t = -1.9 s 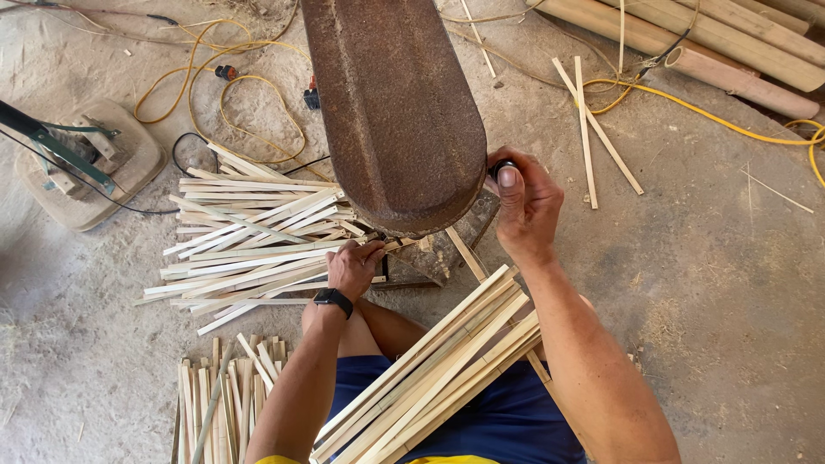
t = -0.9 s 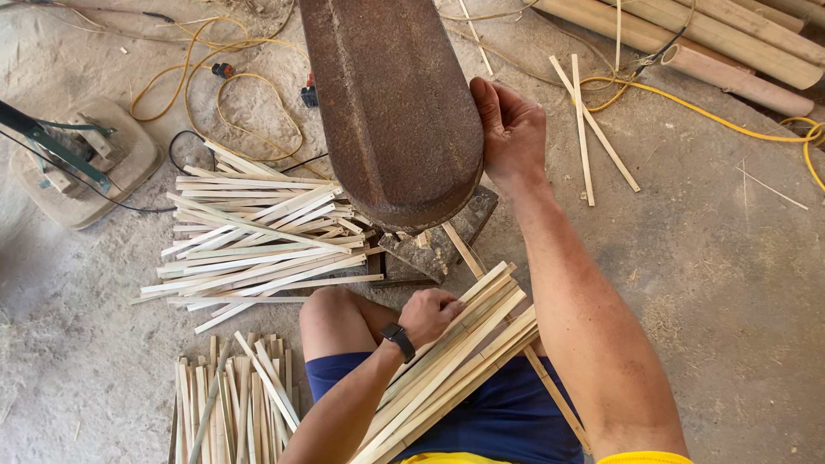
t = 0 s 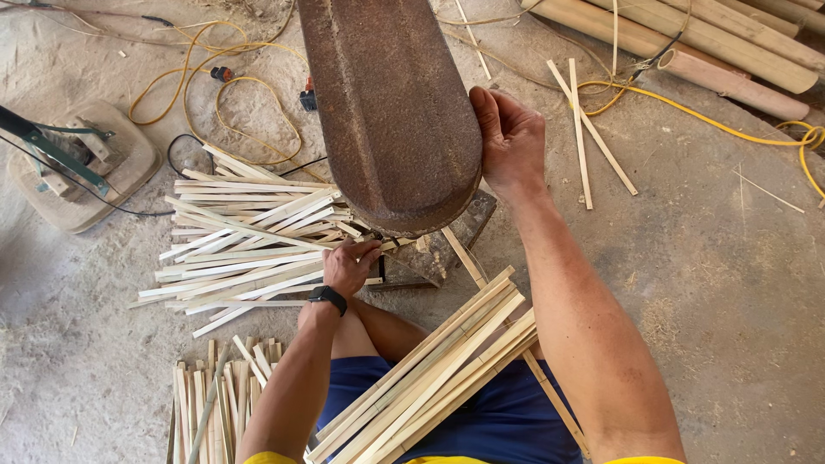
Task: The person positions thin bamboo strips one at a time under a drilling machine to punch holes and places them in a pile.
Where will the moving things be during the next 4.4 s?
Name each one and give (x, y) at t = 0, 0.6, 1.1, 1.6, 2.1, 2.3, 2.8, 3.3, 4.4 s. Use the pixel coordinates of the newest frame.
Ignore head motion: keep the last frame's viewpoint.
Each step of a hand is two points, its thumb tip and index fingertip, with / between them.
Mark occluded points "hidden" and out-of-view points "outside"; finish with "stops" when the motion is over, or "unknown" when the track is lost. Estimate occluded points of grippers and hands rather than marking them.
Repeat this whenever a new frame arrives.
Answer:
drill press feed handle with black knob: (489, 119) (488, 132) (492, 148) (494, 159) (500, 170) (503, 184) (488, 123) stops
bundle of bamboo strips: (429, 369) (429, 369) (429, 369) (429, 369) (429, 369) (429, 369) (429, 369) (429, 369) (436, 385)
left hand: (378, 250)/(376, 244) (379, 251)/(379, 242) (381, 252)/(379, 245) (381, 251)/(379, 244) (380, 252)/(380, 246) (381, 252)/(380, 246) (358, 252)/(356, 245) (452, 315)/(453, 314) (480, 416)/(454, 319)
right hand: (473, 100)/(461, 104) (478, 116)/(465, 117) (490, 140)/(477, 136) (496, 158)/(483, 149) (500, 174)/(486, 165) (505, 187)/(488, 176) (470, 102)/(459, 109) (480, 106)/(467, 110) (478, 111)/(465, 114)

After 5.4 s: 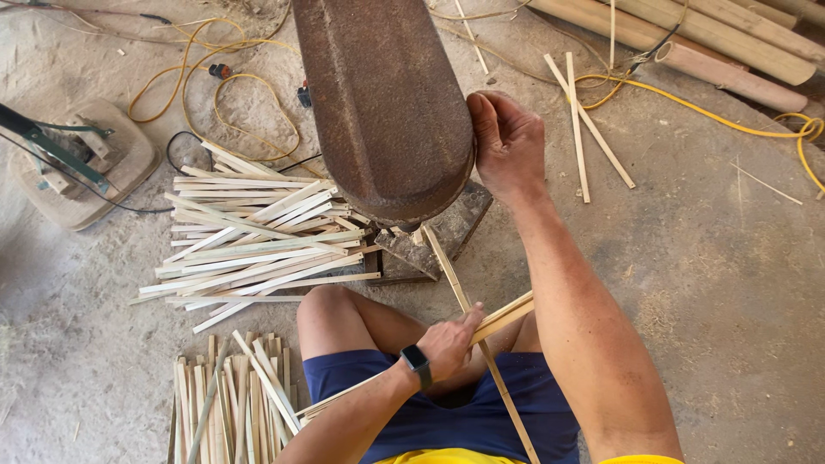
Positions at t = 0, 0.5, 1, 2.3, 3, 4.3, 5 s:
drill press feed handle with black knob: (482, 121) (485, 123) (483, 124) (484, 117) (451, 136) (463, 154) (453, 159)
bundle of bamboo strips: (419, 365) (390, 325) (403, 322) stops
thin bamboo strip: hidden hidden (373, 305) (279, 278) (277, 264) (293, 269) (319, 255)
left hand: (464, 343)/(478, 307) (455, 329)/(428, 271) (418, 272)/(420, 271) (362, 254)/(363, 245) stops
right hand: (470, 106)/(458, 109) (473, 107)/(461, 109) (472, 109)/(461, 108) (469, 101)/(456, 105) (454, 125)/(444, 117) (457, 159)/(447, 147) (456, 157)/(437, 164)

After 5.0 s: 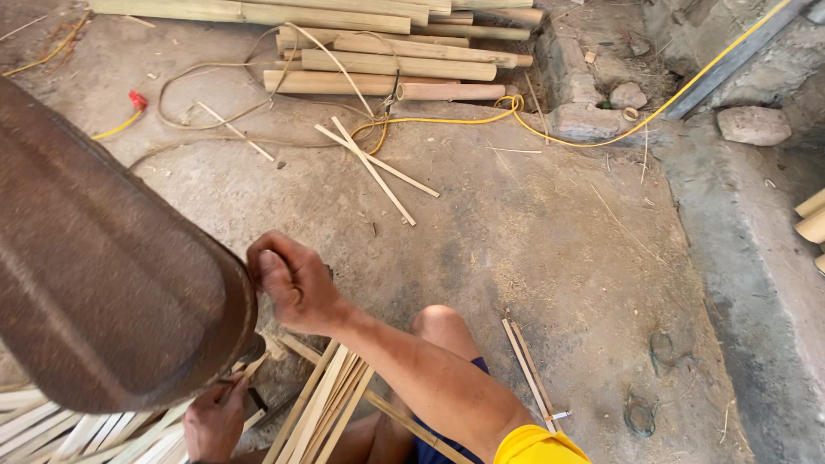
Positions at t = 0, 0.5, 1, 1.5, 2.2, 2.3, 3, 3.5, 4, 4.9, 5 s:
drill press feed handle with black knob: (263, 264) (202, 250) (189, 248) (209, 235) (232, 213) (230, 213) (239, 211) (268, 241) (288, 257) (246, 216) (247, 218)
thin bamboo strip: (187, 419) (250, 397) (213, 439) outside outside outside outside outside outside outside outside
left hand: (241, 381)/(234, 377) (242, 403)/(219, 391) (262, 431)/(260, 423) (255, 432)/(256, 412) (229, 410)/(224, 410) (232, 408)/(225, 410) (236, 397)/(232, 389) (246, 382)/(242, 389) (254, 372)/(243, 382) (229, 383)/(224, 387) (210, 398)/(194, 393)
right hand: (264, 261)/(250, 275) (193, 237)/(191, 265) (183, 234)/(180, 264) (209, 226)/(196, 218) (237, 205)/(235, 237) (237, 205)/(236, 236) (240, 203)/(237, 231) (280, 237)/(257, 251) (299, 247)/(281, 261) (253, 203)/(245, 236) (253, 206)/(244, 238)

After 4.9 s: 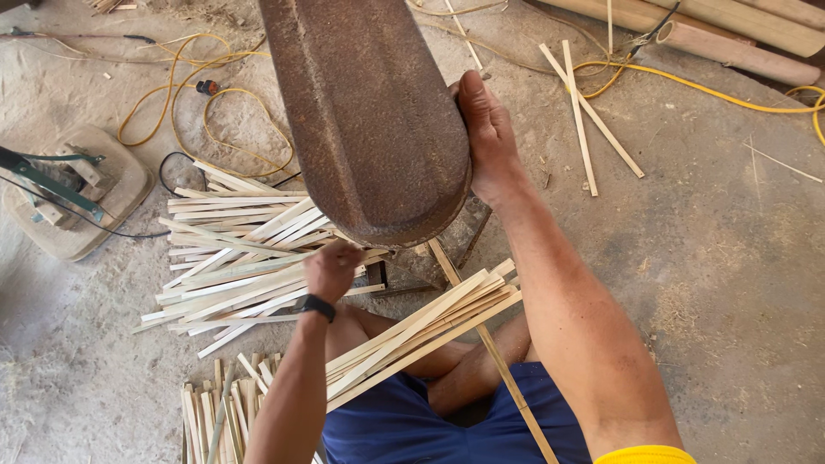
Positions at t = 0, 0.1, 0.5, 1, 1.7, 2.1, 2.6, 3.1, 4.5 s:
drill press feed handle with black knob: (460, 98) (460, 99) (459, 99) (458, 100) (461, 98) (478, 132) (485, 158) (491, 181) (452, 91)
thin bamboo strip: hidden hidden (380, 335) (293, 320) (262, 287) (262, 287) (261, 286) (261, 287) (268, 247)
left hand: (362, 250)/(357, 251) (347, 253)/(338, 243) (429, 301)/(430, 295) (375, 270)/(375, 260) (376, 260)/(379, 252) (376, 259)/(379, 252) (376, 259)/(379, 252) (375, 260)/(378, 253) (411, 287)/(410, 289)
right hand: (475, 85)/(447, 119) (475, 88)/(446, 121) (476, 84)/(447, 120) (474, 88)/(446, 120) (476, 88)/(446, 120) (496, 131)/(461, 137) (503, 146)/(476, 151) (513, 173)/(486, 168) (470, 80)/(431, 104)

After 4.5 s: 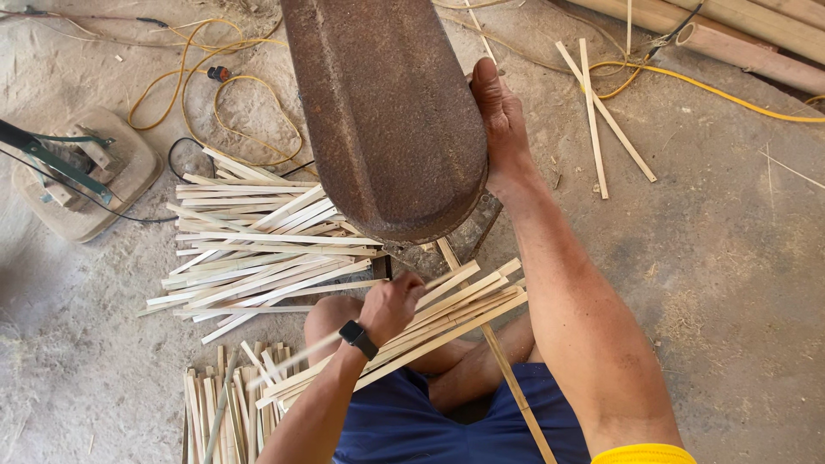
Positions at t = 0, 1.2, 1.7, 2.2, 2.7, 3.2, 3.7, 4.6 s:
drill press feed handle with black knob: (473, 88) (488, 117) (500, 151) (508, 169) (495, 143) (477, 98) (478, 98) (484, 109)
thin bamboo strip: (361, 325) (269, 278) (270, 277) (270, 278) (271, 280) (283, 231) stops
thin bamboo strip: hidden hidden hidden hidden hidden hidden (323, 316) (273, 277)
left hand: (418, 284)/(417, 285) (384, 254)/(382, 250) (386, 253)/(383, 248) (386, 252)/(383, 247) (386, 255)/(383, 248) (370, 251)/(362, 238) (402, 270)/(406, 263) (390, 252)/(385, 248)
right hand: (492, 78)/(450, 100) (515, 111)/(477, 123) (525, 141)/(489, 142) (525, 162)/(495, 160) (521, 137)/(491, 155) (497, 85)/(461, 121) (500, 86)/(463, 117) (508, 98)/(472, 127)

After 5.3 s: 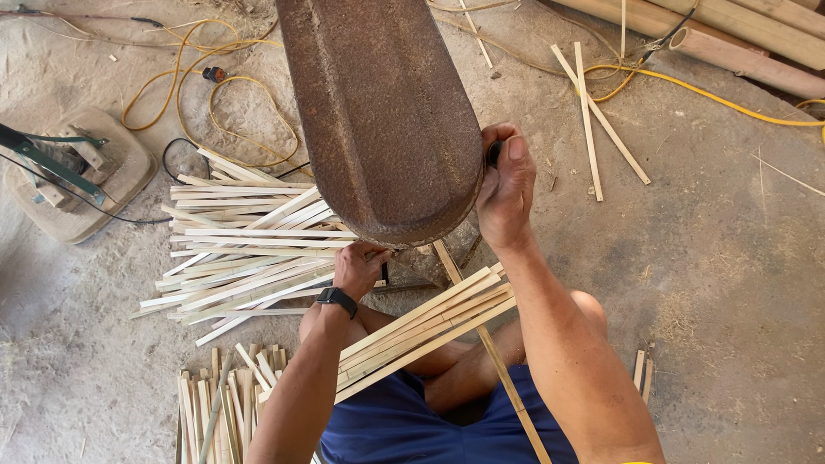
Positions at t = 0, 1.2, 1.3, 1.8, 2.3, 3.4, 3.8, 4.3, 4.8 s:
drill press feed handle with black knob: (495, 153) (463, 89) (464, 91) (465, 89) (464, 89) (484, 122) (493, 152) (498, 167) (501, 179)
thin bamboo strip: (268, 281) (262, 283) (251, 289) hidden hidden hidden hidden hidden hidden
thin bamboo strip: hidden hidden hidden (369, 329) (285, 293) (266, 281) stops
left hand: (385, 253)/(383, 249) (354, 249)/(352, 245) (345, 248)/(340, 238) (429, 291)/(428, 291) (372, 262)/(369, 255) (379, 254)/(375, 252) stops
right hand: (519, 147)/(482, 147) (482, 71)/(445, 116) (480, 71)/(448, 117) (483, 76)/(446, 110) (483, 76)/(445, 119) (510, 115)/(473, 132) (518, 146)/(483, 146) (520, 162)/(487, 161) (517, 174)/(488, 171)

